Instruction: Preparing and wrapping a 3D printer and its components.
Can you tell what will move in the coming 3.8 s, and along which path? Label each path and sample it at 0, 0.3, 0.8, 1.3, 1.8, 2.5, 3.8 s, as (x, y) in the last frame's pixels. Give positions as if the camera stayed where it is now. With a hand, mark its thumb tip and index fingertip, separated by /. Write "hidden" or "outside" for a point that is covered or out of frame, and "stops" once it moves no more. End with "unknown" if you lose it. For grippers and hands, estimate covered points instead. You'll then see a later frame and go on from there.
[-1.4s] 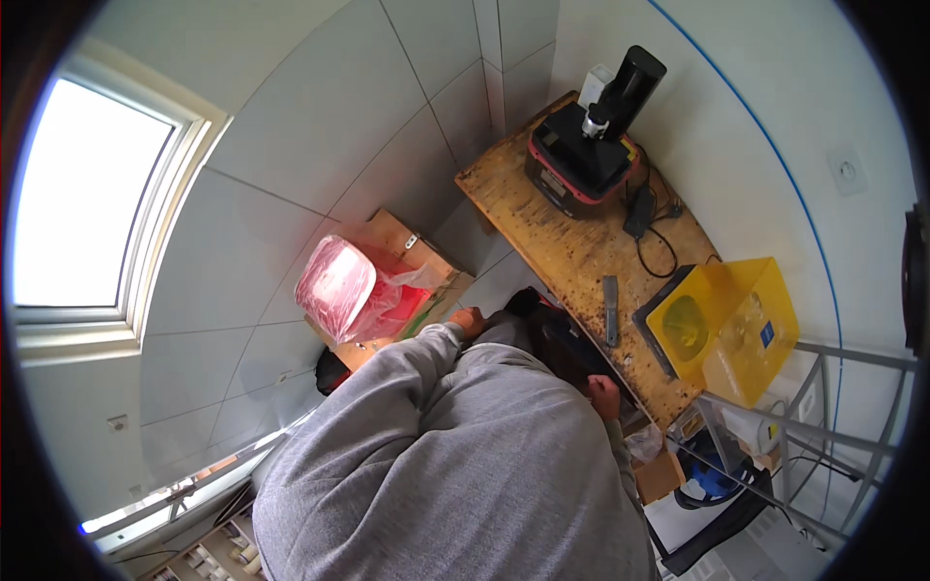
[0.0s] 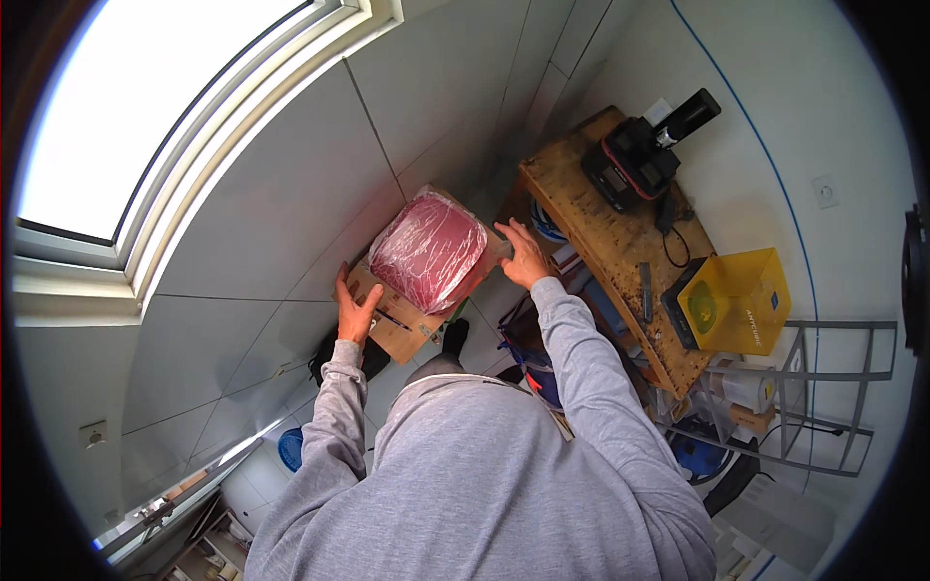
red printer cover wrapped in plastic film: (432, 256) (432, 256) (433, 254) (432, 256) (435, 257) (501, 243) (417, 239)
left hand: (379, 285)/(343, 264) (383, 276)/(352, 247) (384, 252)/(378, 233) (380, 248)/(381, 246) (383, 249)/(383, 243) (422, 274)/(423, 227) (359, 281)/(361, 277)
right hand: (506, 254)/(502, 227) (492, 271)/(497, 262) (484, 272)/(486, 267) (449, 270)/(471, 259) (451, 272)/(468, 266) (527, 296)/(543, 252) (434, 266)/(441, 224)

